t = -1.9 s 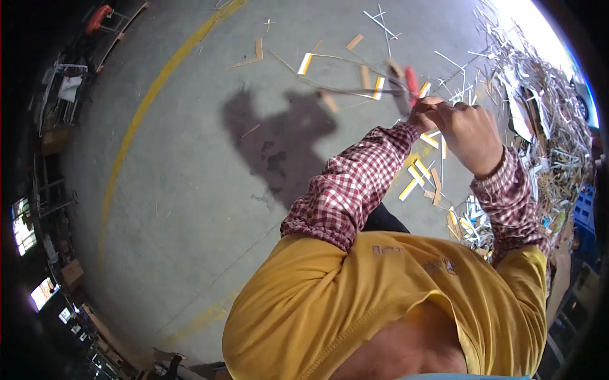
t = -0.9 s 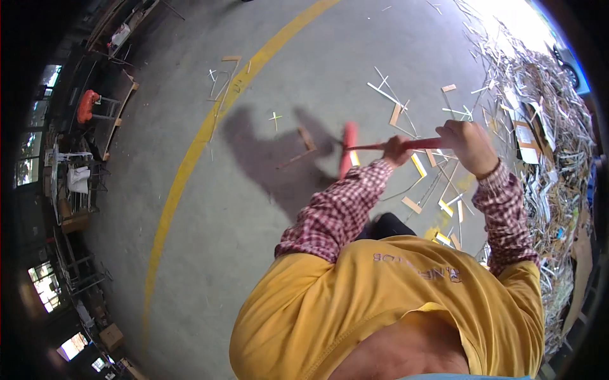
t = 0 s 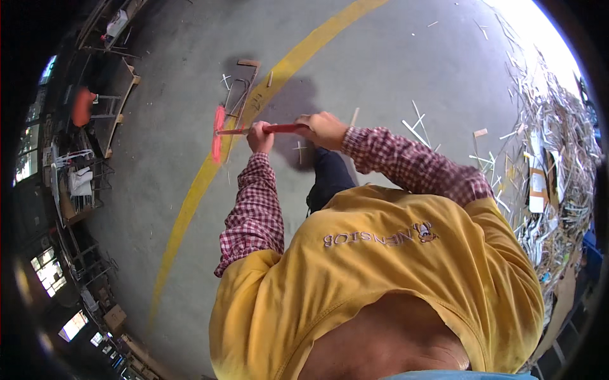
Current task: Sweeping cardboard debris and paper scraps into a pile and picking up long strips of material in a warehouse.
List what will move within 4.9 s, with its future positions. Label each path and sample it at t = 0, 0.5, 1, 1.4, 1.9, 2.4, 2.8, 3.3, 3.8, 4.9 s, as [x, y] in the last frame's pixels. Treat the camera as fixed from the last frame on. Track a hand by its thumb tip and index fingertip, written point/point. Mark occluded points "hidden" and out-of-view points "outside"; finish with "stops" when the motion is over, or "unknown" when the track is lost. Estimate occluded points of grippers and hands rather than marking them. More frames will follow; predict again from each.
red long-handled broom: [240, 131] [293, 63] [420, 87] [495, 171] [484, 294] [531, 228] [502, 291] [494, 305] [465, 324] [501, 289]
left hand: [277, 127]/[270, 129] [331, 83]/[327, 84] [429, 130]/[424, 125] [477, 199]/[474, 196] [457, 291]/[455, 290] [506, 229]/[504, 229] [477, 292]/[475, 293] [470, 301]/[471, 298] [450, 319]/[448, 319] [489, 298]/[490, 297]
right hand: [300, 133]/[298, 129] [361, 71]/[361, 70] [502, 152]/[496, 153] [521, 236]/[518, 236] [521, 310]/[514, 314] [521, 261]/[517, 259] [494, 338]/[490, 332] [472, 338]/[471, 332] [463, 355]/[462, 349] [479, 321]/[474, 320]

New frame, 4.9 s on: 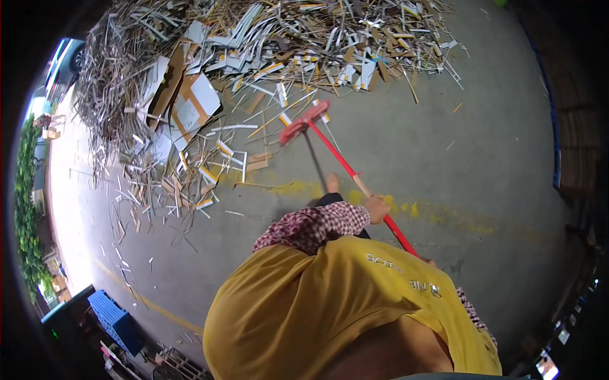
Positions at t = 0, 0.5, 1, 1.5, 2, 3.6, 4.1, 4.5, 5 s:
red long-handled broom: [358, 180] [228, 131] [210, 177] [162, 182] [85, 135] [79, 198] [94, 246] [82, 221] [83, 265]
left hand: [381, 217]/[380, 214] [267, 153]/[266, 151] [254, 163]/[253, 164] [189, 182]/[190, 186] [107, 109]/[108, 112] [89, 177]/[91, 178] [106, 236]/[105, 238] [83, 201]/[85, 203] [83, 247]/[85, 249]
right hand: [415, 264]/[417, 259] [288, 187]/[295, 185] [240, 118]/[244, 113] [119, 168]/[127, 167] [67, 174]/[69, 168] [57, 200]/[60, 198] [80, 232]/[83, 233] [61, 210]/[62, 208] [64, 255]/[66, 252]

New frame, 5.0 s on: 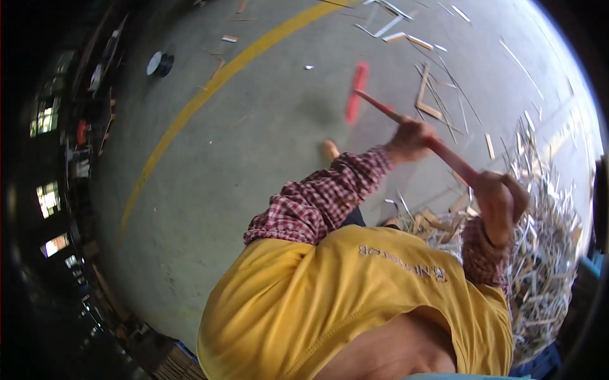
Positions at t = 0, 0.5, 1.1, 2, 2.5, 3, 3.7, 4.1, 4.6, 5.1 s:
red long-handled broom: [392, 115] [167, 94] [203, 11] outside outside outside outside hidden hidden outside
left hand: [439, 146]/[427, 142] [204, 89]/[201, 95] [235, 4]/[232, 11] outside outside outside outside outside outside outside
right hand: [500, 184]/[485, 189] [170, 67]/[181, 69] outside outside unknown

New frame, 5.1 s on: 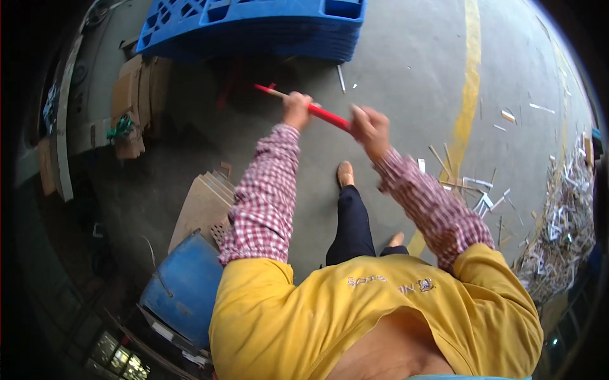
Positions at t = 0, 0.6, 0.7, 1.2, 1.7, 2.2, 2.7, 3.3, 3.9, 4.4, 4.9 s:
red long-handled broom: [278, 94] [454, 172] [452, 160] [539, 266] [567, 183] [590, 205] [589, 149] hidden hidden hidden hidden
left hand: [319, 105]/[309, 107] [459, 198]/[447, 195] [450, 178]/[439, 175] [526, 273]/[524, 268] [548, 189]/[546, 184] [574, 218]/[572, 215] [575, 163]/[573, 156] unknown
right hand: [356, 107]/[354, 126] [512, 245]/[503, 254] [505, 205]/[496, 216] [551, 288]/[547, 289] [575, 228]/[570, 230] unknown

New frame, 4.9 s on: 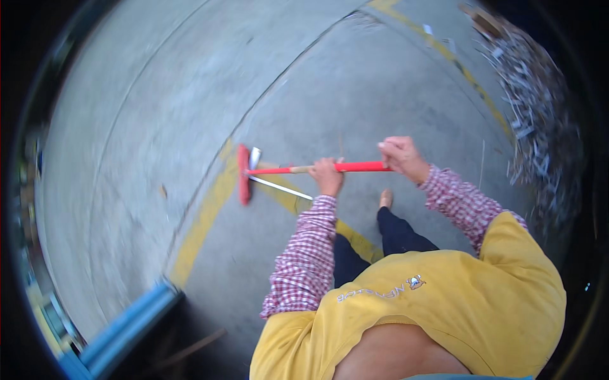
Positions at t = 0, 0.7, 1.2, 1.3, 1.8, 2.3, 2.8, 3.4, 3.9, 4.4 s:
red long-handled broom: [299, 170] [546, 105] [522, 98] [521, 97] [514, 111] [497, 224] [284, 236] [223, 337] [309, 360] [314, 374]
left hand: [342, 158]/[334, 163] [531, 124]/[525, 119] [507, 115]/[500, 108] [504, 113]/[498, 106] [506, 126]/[501, 124] [467, 236]/[471, 228] [292, 235]/[292, 232] [219, 315]/[221, 314] [292, 343]/[297, 338] [297, 357]/[301, 354]
right hand: [380, 143]/[387, 158] [571, 147]/[569, 156] [552, 141]/[547, 149] [552, 141]/[545, 149] [557, 148]/[551, 153] [497, 304]/[481, 299] [281, 296]/[276, 287] [220, 351]/[219, 344] [281, 377]/[282, 372] outside

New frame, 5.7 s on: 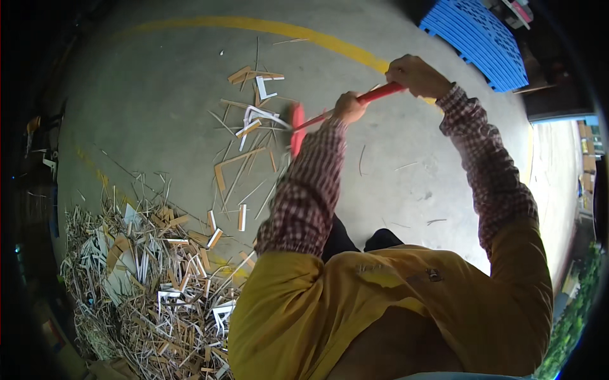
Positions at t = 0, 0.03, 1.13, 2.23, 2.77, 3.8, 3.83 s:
red long-handled broom: [325, 116] [316, 115] [249, 1] [139, 110] [174, 81] [225, 210] [226, 206]
left hand: [375, 103]/[372, 104] [361, 101]/[358, 102] outside [162, 90]/[161, 90] [184, 44]/[183, 47] [199, 176]/[204, 179] [198, 175]/[203, 178]
right hand: [399, 79]/[399, 85] [384, 73]/[384, 81] outside [151, 62]/[154, 63] [168, 16]/[165, 20] [172, 144]/[174, 158] [171, 144]/[173, 158]

